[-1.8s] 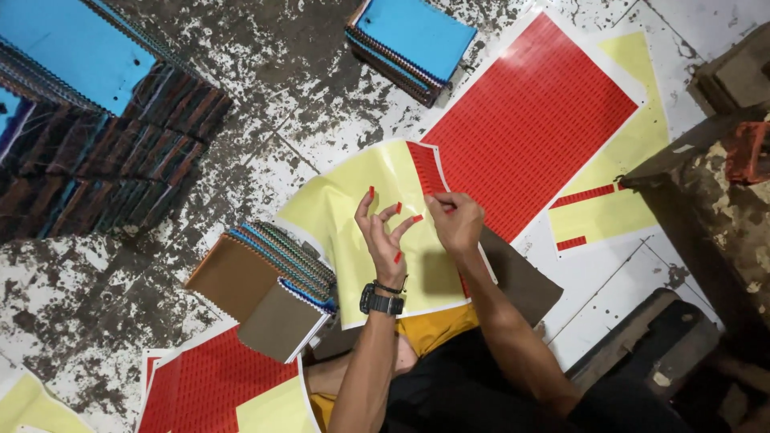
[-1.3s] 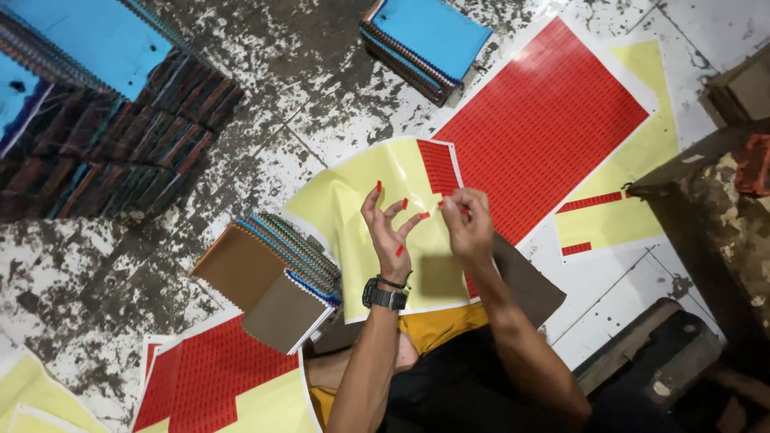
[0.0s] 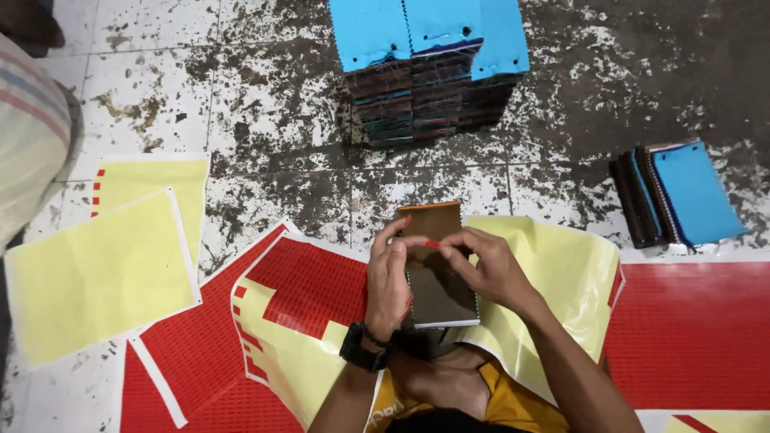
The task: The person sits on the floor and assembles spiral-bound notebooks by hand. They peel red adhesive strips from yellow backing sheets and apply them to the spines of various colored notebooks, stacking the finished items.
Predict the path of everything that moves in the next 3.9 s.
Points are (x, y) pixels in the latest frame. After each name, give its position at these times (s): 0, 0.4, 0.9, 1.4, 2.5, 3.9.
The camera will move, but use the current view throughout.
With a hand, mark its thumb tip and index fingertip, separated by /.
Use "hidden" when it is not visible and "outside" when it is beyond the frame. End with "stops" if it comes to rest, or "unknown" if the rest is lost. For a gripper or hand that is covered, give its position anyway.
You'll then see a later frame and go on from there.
small red label: (432, 244) (411, 221) (409, 217) (409, 211) hidden hidden
left hand: (402, 243)/(429, 243) (394, 245)/(397, 234) (393, 239)/(404, 226) (398, 237)/(408, 221) (392, 240)/(396, 213) (386, 232)/(389, 206)
right hand: (445, 253)/(441, 250) (423, 227)/(419, 224) (421, 223)/(420, 222) (431, 219)/(426, 201) (421, 224)/(419, 223) (432, 249)/(431, 238)

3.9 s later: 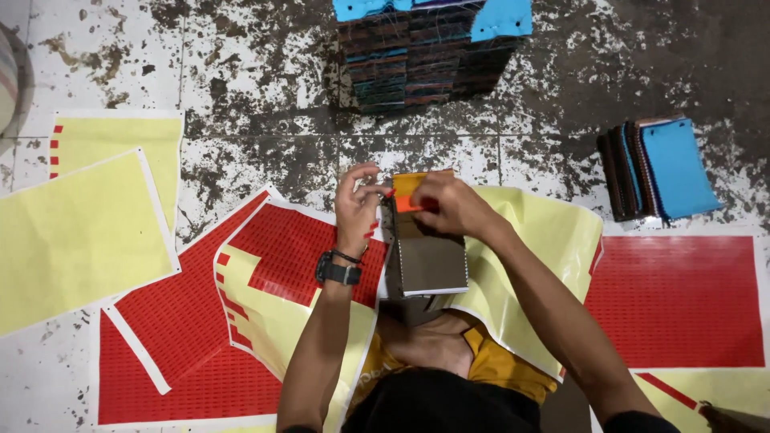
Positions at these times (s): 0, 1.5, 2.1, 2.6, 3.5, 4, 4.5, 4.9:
small red label: (374, 225) hidden hidden (380, 227) hidden hidden hidden (395, 206)
small red label: (368, 235) hidden hidden (373, 237) hidden hidden hidden (390, 216)
left hand: (372, 198)/(377, 170) (380, 192)/(395, 187) (372, 199)/(388, 180) (382, 195)/(383, 168) (375, 200)/(389, 188) (393, 193)/(399, 186) (369, 194)/(376, 174) (392, 168)/(400, 163)
right hand: (419, 216)/(418, 204) (413, 189)/(413, 190) (414, 178)/(421, 179) (415, 201)/(413, 194) (410, 186)/(409, 185) (424, 184)/(424, 176) (428, 194)/(433, 195) (406, 212)/(402, 208)

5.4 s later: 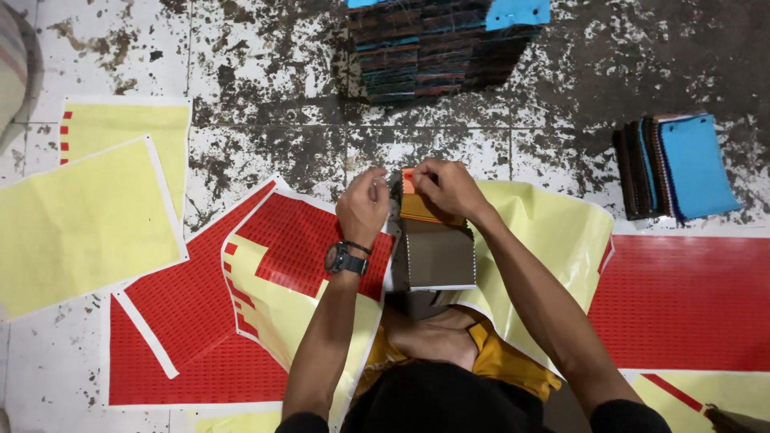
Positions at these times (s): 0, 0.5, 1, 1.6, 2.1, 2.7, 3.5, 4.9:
small red label: hidden hidden hidden (387, 210) (405, 201) (410, 176) hidden hidden
left hand: (380, 182)/(386, 174) (393, 183)/(408, 176) (384, 186)/(394, 172) (385, 162)/(395, 157) (381, 154)/(385, 140) (389, 189)/(399, 184) (381, 185)/(392, 167) (392, 177)/(394, 193)
right hand: (418, 180)/(415, 180) (416, 181)/(415, 179) (426, 178)/(431, 178) (416, 211)/(413, 201) (417, 207)/(414, 203) (419, 183)/(420, 183) (429, 174)/(433, 173) (428, 207)/(419, 181)

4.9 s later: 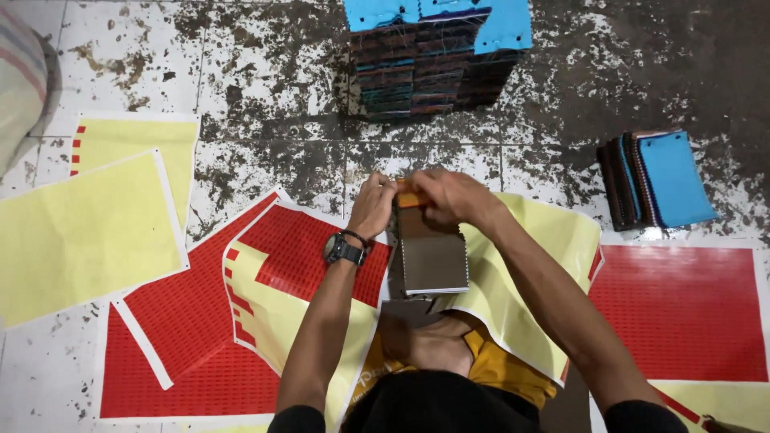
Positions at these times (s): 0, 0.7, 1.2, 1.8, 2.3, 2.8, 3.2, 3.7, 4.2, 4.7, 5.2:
small red label: hidden hidden hidden hidden hidden hidden (570, 282) (570, 273) (569, 260) (568, 247) (570, 248)
small red label: hidden hidden hidden hidden hidden hidden hidden hidden (569, 277) (570, 259) (569, 259)
left hand: (394, 185)/(395, 202) (412, 202)/(408, 192) (411, 200)/(405, 192) (403, 196)/(402, 183) (584, 300)/(608, 276) (559, 306)/(561, 278) (566, 288)/(566, 276) (568, 283)/(568, 275) (579, 286)/(573, 251) (567, 283)/(566, 244) (565, 284)/(568, 247)
right hand: (428, 214)/(419, 189) (439, 237)/(433, 228) (428, 280)/(422, 266) (435, 302)/(428, 268) (595, 305)/(599, 290) (567, 284)/(577, 287) (559, 289)/(570, 286) (566, 281)/(575, 284) (558, 298)/(566, 283) (567, 275)/(574, 278) (564, 276)/(571, 278)

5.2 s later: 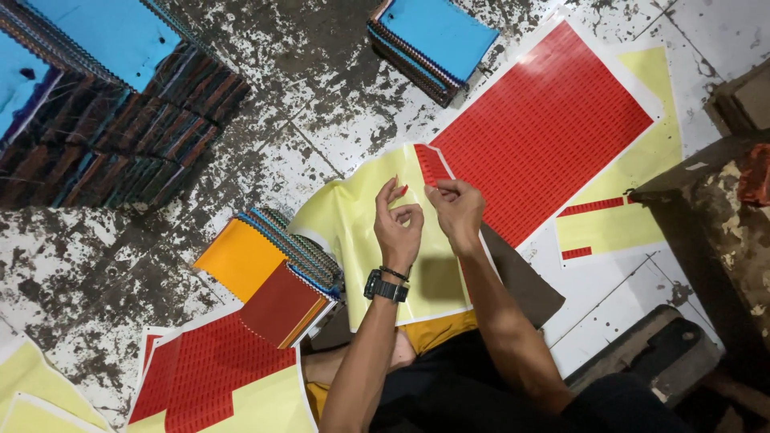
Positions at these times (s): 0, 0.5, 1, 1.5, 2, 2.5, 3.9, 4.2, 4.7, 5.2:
yellow backing sheet with a strip of red labels: (392, 236) (388, 232) (390, 236) (380, 231) (387, 232) (392, 228) (395, 231) (380, 223) stops
small red label: (396, 179) (406, 163) (395, 162) (384, 161) (367, 174) (368, 172) (376, 167) (358, 165) (219, 218) hidden
small red label: (403, 189) (409, 173) (398, 169) (394, 159) (383, 172) (379, 170) (379, 170) (363, 169) (226, 215) (145, 307)
small red label: hidden (435, 201) (410, 196) (408, 179) (398, 185) (395, 183) (398, 181) (387, 177) (250, 210) hidden
small red label: hidden hidden hidden (429, 195) (415, 195) (414, 195) (417, 196) (370, 205) (268, 226) (179, 310)
small red label: hidden hidden hidden hidden hidden hidden (398, 230) (377, 223) (278, 279) hidden
left hand: (418, 213)/(394, 180) (428, 201)/(401, 163) (422, 203)/(396, 172) (424, 196)/(393, 161) (414, 200)/(382, 174) (398, 192)/(378, 172) (377, 189)/(376, 168) (353, 188)/(360, 165) (221, 248)/(224, 221) (142, 331)/(178, 304)
right hand: (427, 192)/(437, 185) (438, 210)/(436, 199) (430, 188)/(438, 183) (442, 195)/(428, 197) (419, 182)/(429, 177) (420, 179)/(426, 178) (419, 181)/(428, 178) (406, 189)/(416, 188) (288, 289)/(297, 255) (197, 301)/(194, 302)

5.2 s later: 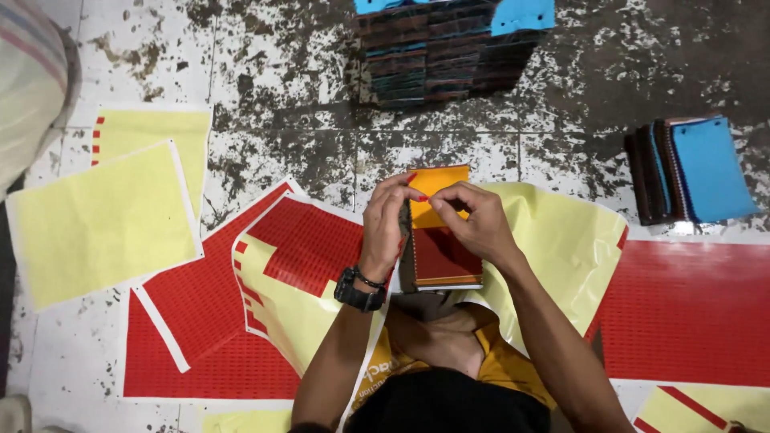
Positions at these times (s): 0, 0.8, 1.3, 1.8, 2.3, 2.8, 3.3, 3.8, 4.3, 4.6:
small red label: (411, 176) hidden hidden hidden hidden hidden hidden (413, 193) (418, 178) (417, 175)
small red label: (423, 198) (411, 179) (415, 178) hidden hidden hidden hidden hidden hidden hidden
left hand: (398, 189)/(425, 193) (393, 198)/(408, 185) (399, 197)/(414, 180) (397, 202)/(405, 171) (405, 206)/(403, 164) (399, 189)/(414, 186) (390, 196)/(405, 177) (397, 200)/(407, 173) (391, 202)/(408, 180) (397, 189)/(414, 180)
right hand: (436, 204)/(434, 202) (423, 181)/(420, 182) (432, 181)/(430, 172) (426, 193)/(425, 189) (428, 188)/(428, 187) (430, 189)/(430, 189) (432, 183)/(437, 181) (424, 200)/(423, 193) (430, 187)/(430, 188) (431, 181)/(433, 174)

